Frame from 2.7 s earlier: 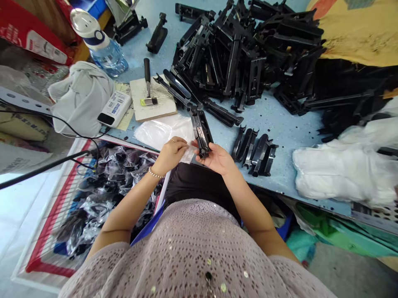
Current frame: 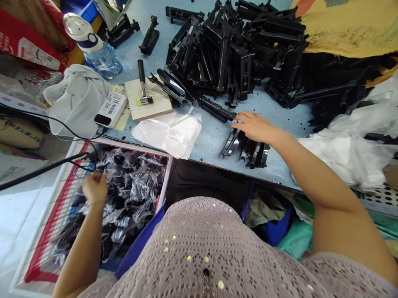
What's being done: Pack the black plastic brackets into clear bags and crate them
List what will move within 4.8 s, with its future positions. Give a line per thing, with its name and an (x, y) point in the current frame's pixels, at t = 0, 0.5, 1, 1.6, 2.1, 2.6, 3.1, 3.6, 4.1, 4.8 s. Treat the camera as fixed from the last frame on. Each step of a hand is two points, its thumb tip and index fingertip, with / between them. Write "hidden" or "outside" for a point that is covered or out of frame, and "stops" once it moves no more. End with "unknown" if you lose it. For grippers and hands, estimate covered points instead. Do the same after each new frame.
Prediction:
black plastic bracket: (232, 142) (220, 127) (192, 118) (188, 141) (197, 140) (195, 136) (189, 141) hidden hidden hidden
black plastic bracket: (248, 150) (248, 150) (248, 150) (248, 150) (248, 150) (248, 150) (248, 150) (250, 147) (227, 143) (204, 120)
clear plastic bag: hidden (184, 137) (181, 145) (179, 134) (182, 118) (191, 127) (184, 135) hidden hidden hidden
left hand: (119, 164)/(118, 170) (181, 137)/(179, 140) (176, 137)/(179, 135) (179, 150)/(193, 138) (168, 142)/(176, 130) (186, 157)/(197, 148) (194, 161)/(205, 148) unknown
right hand: (240, 132)/(231, 130) (216, 146)/(212, 139) (197, 131)/(189, 134) (194, 153)/(192, 157) (208, 144)/(194, 154) (202, 147)/(198, 151) (193, 156)/(193, 145) (247, 141)/(236, 133) (237, 146)/(232, 137) (203, 132)/(194, 135)

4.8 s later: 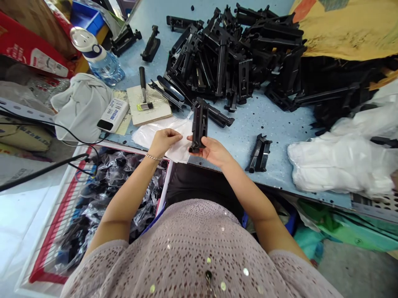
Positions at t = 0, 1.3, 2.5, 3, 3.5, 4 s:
black plastic bracket: (199, 126) (194, 135) (192, 145) (131, 192) hidden hidden
clear plastic bag: (181, 145) (180, 145) (191, 135) (134, 190) hidden hidden
left hand: (184, 136)/(180, 137) (166, 138)/(174, 132) (187, 168)/(201, 153) (134, 202)/(138, 193) (120, 185)/(117, 190) (185, 141)/(182, 143)
right hand: (199, 137)/(191, 139) (195, 141)/(190, 145) (195, 152)/(192, 156) (232, 159)/(225, 153) (248, 164)/(265, 158) (250, 162)/(251, 157)

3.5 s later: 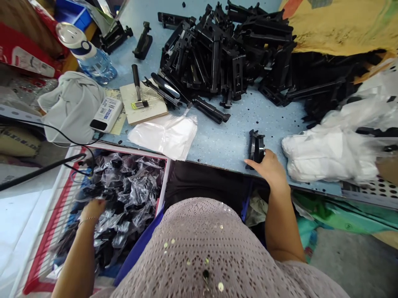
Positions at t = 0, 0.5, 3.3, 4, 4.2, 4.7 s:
black plastic bracket: (211, 110) (211, 110) (210, 133) (214, 139) (211, 140) (229, 147)
left hand: (117, 186)/(115, 192) (182, 139)/(180, 141) (215, 138)/(206, 113) (215, 134)/(215, 131) (213, 137)/(212, 133) (226, 129)/(226, 130)
right hand: (245, 159)/(261, 153) (248, 157)/(248, 152) (217, 158)/(213, 149) (213, 162)/(217, 164) (222, 135)/(220, 143) (239, 105)/(239, 114)

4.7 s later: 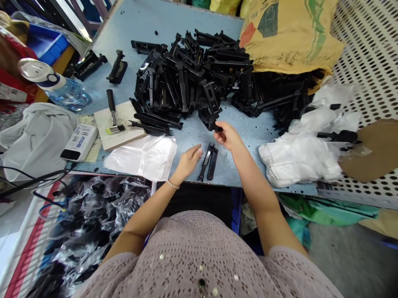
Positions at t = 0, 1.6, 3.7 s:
black plastic bracket: (210, 120) (202, 169) hidden
black plastic bracket: (210, 95) (210, 95) (198, 160)
left hand: (202, 147)/(204, 145) (207, 157)/(205, 167) (199, 163)/(193, 144)
right hand: (212, 122)/(214, 130) (196, 193)/(200, 185) unknown

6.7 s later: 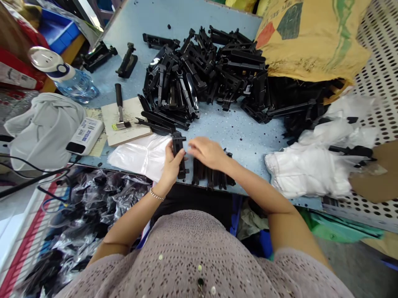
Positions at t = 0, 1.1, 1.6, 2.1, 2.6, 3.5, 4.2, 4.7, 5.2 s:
black plastic bracket: (179, 154) (201, 148) stops
black plastic bracket: (188, 93) (189, 147) (193, 159) (198, 169) (204, 174) (204, 173) (199, 164) (195, 158) (192, 156)
left hand: (186, 149)/(181, 143) (184, 132)/(191, 140) (196, 171)/(184, 137) (192, 173)/(198, 147) (196, 178)/(203, 151) (198, 182)/(204, 158) (197, 177)/(196, 152) (194, 174)/(193, 151) unknown
right hand: (188, 146)/(189, 144) (197, 157)/(194, 144) (208, 151)/(200, 150) (208, 167)/(208, 177) (214, 172)/(213, 184) (212, 173)/(214, 178) (211, 158)/(207, 170) (205, 158)/(203, 165) (202, 153)/(201, 161)

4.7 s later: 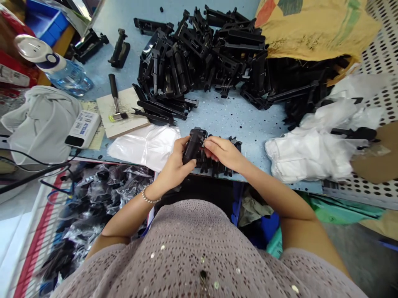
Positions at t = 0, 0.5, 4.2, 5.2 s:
black plastic bracket: (194, 147) (190, 145) (185, 147) (185, 145)
right hand: (203, 143)/(202, 152) (200, 139)/(200, 149) (259, 160)/(255, 158) (233, 156)/(232, 147)

